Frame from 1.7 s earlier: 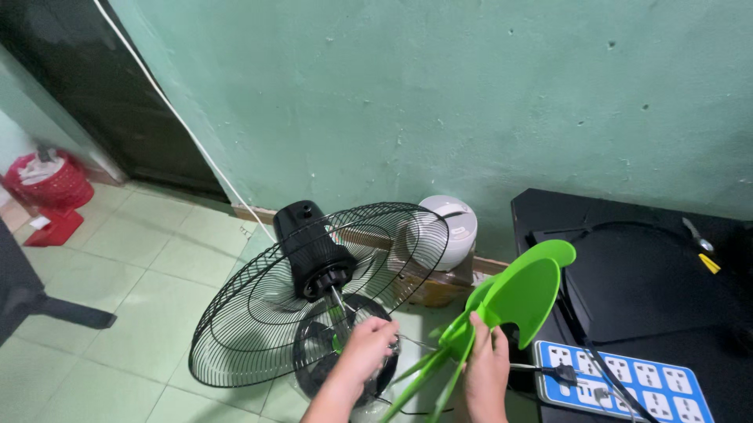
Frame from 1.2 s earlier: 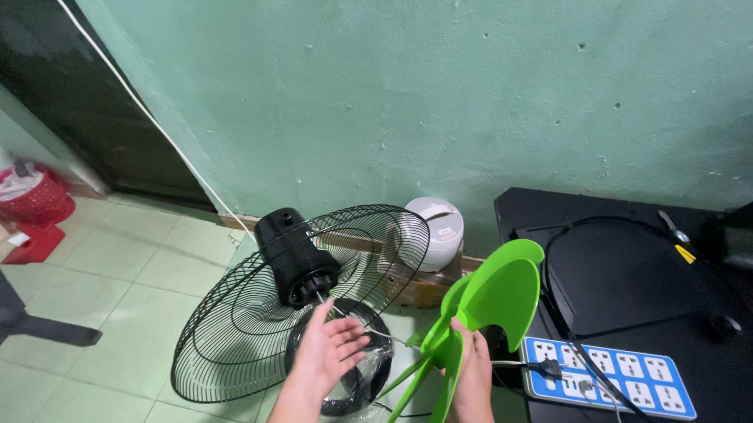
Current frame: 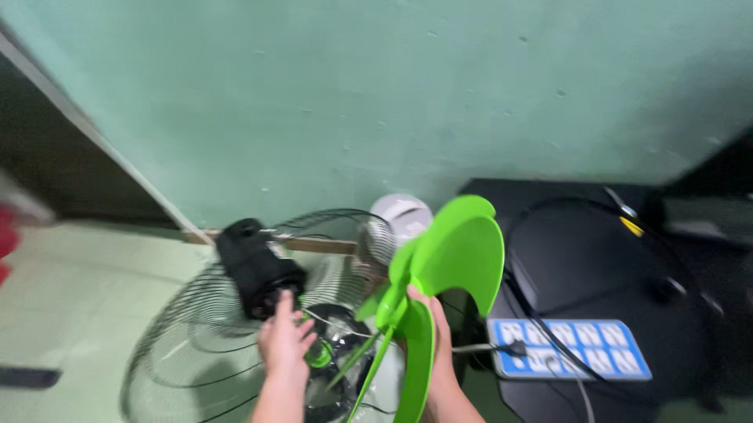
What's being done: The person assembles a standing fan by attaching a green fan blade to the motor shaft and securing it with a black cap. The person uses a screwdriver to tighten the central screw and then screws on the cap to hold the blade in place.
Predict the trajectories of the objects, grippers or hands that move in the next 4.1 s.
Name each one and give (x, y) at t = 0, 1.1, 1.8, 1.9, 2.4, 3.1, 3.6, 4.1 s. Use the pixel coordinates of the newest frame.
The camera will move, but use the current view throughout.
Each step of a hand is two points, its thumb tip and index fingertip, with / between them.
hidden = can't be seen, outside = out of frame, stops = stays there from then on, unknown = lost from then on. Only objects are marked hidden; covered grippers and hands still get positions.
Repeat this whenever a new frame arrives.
green fan blade: (406, 303) (600, 267) (561, 314) (562, 312) (561, 317) (549, 315) (584, 254) (523, 240)
left hand: (286, 291)/(290, 309) (472, 285)/(465, 303) (448, 325)/(447, 345) (449, 323)/(447, 343) (450, 320)/(449, 338) (432, 322)/(428, 324) (421, 334)/(410, 330) (285, 344)/(282, 344)
right hand: (416, 291)/(407, 297) (746, 279)/(686, 260) (660, 292)/(629, 302) (660, 289)/(634, 308) (651, 299)/(624, 316) (634, 302)/(607, 319) (630, 234)/(644, 261) (593, 212)/(555, 234)

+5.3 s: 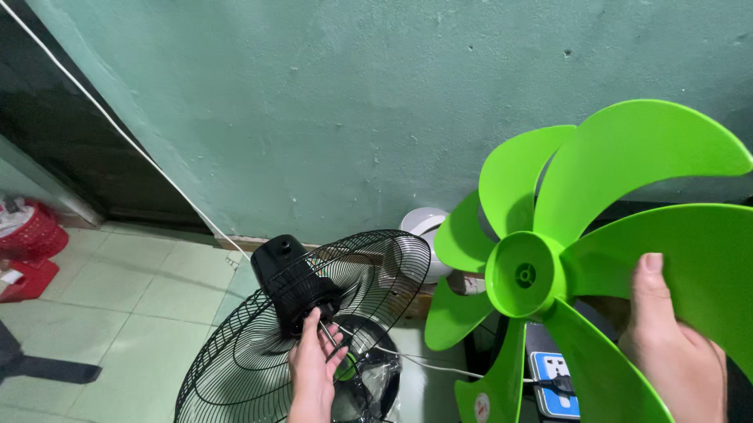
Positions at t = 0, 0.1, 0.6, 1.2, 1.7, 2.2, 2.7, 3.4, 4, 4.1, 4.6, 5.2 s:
green fan blade: (525, 275) (524, 279) (522, 291) (550, 303) (610, 302) (566, 313) (471, 339) (398, 358) (418, 337) (446, 318) (495, 183) (297, 104)
left hand: (315, 314)/(325, 322) (316, 312)/(327, 321) (318, 308)/(327, 322) (305, 321)/(317, 332) (297, 345)/(312, 350) (295, 345)/(304, 346) (423, 339)/(406, 318) (398, 339)/(430, 348) (423, 320)/(472, 330) (443, 303)/(493, 313) (543, 203)/(482, 141) (355, 136)/(227, 37)
right hand: (649, 257)/(636, 271) (653, 268)/(647, 274) (641, 277)/(634, 273) (691, 299)/(672, 322) outside/(706, 326) (664, 329)/(638, 330) (534, 304)/(533, 288) (423, 319)/(421, 300) (441, 344)/(441, 310) (489, 329)/(477, 295) (565, 229)/(547, 188) (420, 90)/(366, 92)

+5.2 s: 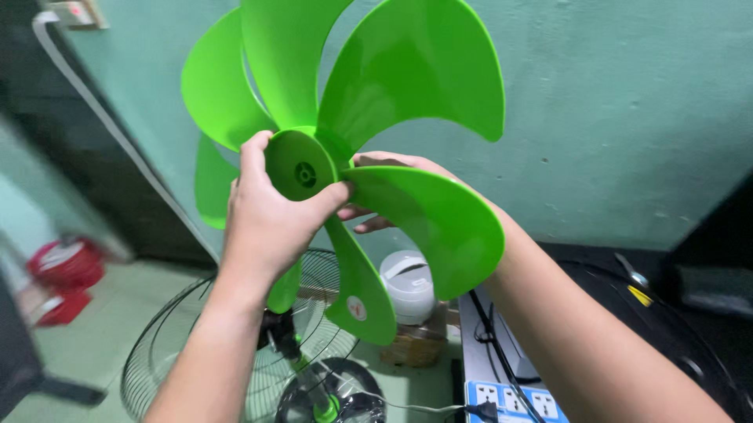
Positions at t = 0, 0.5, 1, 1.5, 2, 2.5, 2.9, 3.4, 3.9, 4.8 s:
green fan blade: (308, 172) (197, 291) (161, 351) (202, 348) (216, 347) (217, 389) (218, 395) (255, 370) (259, 358) (263, 347)
left hand: (341, 191)/(272, 135) (243, 293)/(140, 271) (212, 337)/(104, 346) (216, 361)/(142, 352) (203, 391)/(208, 397) (170, 410)/(220, 380) (180, 410)/(209, 376) (218, 385)/(246, 370) (223, 373)/(250, 359) (231, 354)/(259, 345)
right hand: (379, 166)/(352, 165) (241, 239)/(248, 264) (237, 274)/(251, 305) (288, 314)/(284, 321) (298, 315)/(292, 323) (307, 363)/(289, 359) (312, 375)/(282, 341) (304, 362)/(307, 342) (302, 346)/(305, 337) (300, 332)/(310, 318)

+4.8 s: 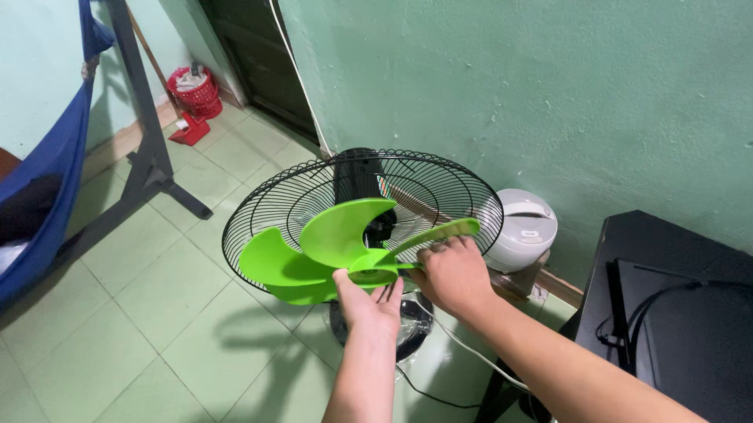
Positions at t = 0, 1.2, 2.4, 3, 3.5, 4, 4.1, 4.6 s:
green fan blade: (369, 268) (374, 263) (368, 261) (373, 254) (373, 256) (367, 251) stops
left hand: (337, 264)/(363, 261) (233, 272)/(200, 264) (368, 301)/(374, 298) (371, 257)/(381, 259) stops
right hand: (413, 270)/(428, 259) (383, 267)/(401, 283) (385, 312)/(406, 269) (408, 272)/(409, 271) (421, 264)/(436, 225) (426, 289)/(449, 242) (428, 321)/(438, 313) (418, 273)/(420, 250)

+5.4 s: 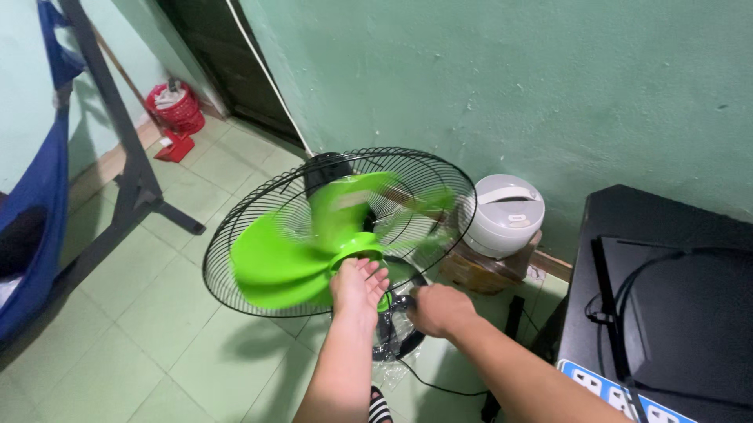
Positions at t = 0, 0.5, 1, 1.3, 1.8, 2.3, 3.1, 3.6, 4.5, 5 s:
green fan blade: (356, 251) (364, 249) (361, 253) (358, 255) (356, 258) (358, 259) (353, 255) (353, 255) (348, 238) (348, 238)
left hand: (356, 257)/(368, 258) (358, 259)/(368, 258) (360, 260)/(367, 259) (354, 262)/(362, 259) (353, 263)/(358, 261) (352, 265)/(358, 261) (351, 262)/(356, 261) (349, 264)/(355, 263) (417, 306)/(424, 313) (618, 320)/(625, 339)
right hand: (411, 312)/(415, 299) (407, 281)/(403, 272) (408, 266)/(409, 261) (409, 258)/(414, 248) (413, 259)/(420, 218) (400, 251)/(393, 194) (416, 287)/(428, 283) (402, 259)/(406, 235) (518, 276)/(520, 256) outside

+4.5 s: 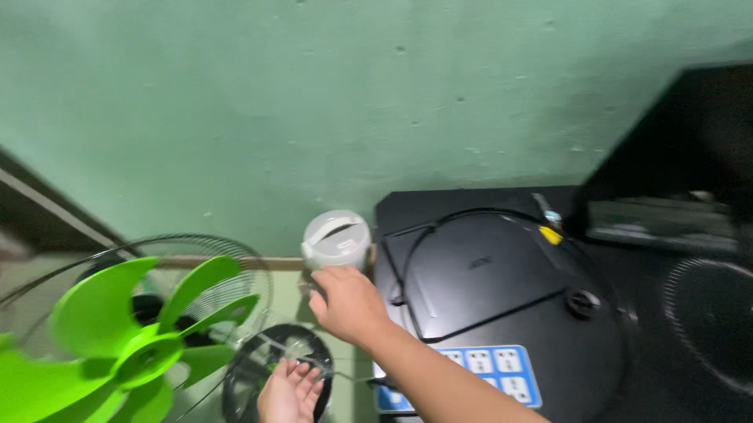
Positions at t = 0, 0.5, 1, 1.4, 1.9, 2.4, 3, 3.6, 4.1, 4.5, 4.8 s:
round black blade cap: (580, 303) (580, 303) (578, 307) (577, 310) (582, 282) (559, 213) (193, 405) (151, 385) (195, 345) (191, 343) (180, 349)
left hand: (283, 357)/(294, 360) (417, 289)/(429, 301) (507, 295)/(515, 304) (552, 295)/(555, 306) (567, 286)/(559, 289) (531, 217)/(523, 203) (179, 379)/(197, 357) (152, 381)/(166, 371) (189, 366)/(203, 365) (183, 352)/(207, 357) (180, 363)/(189, 380)
right hand: (315, 297)/(316, 279) (501, 272)/(510, 260) (580, 319)/(594, 305) (577, 327)/(580, 306) (581, 287)/(575, 286) (549, 205)/(528, 207) (209, 398)/(190, 379) (173, 398)/(169, 373) (205, 355)/(220, 339) (200, 348)/(214, 341) (194, 349)/(208, 345)

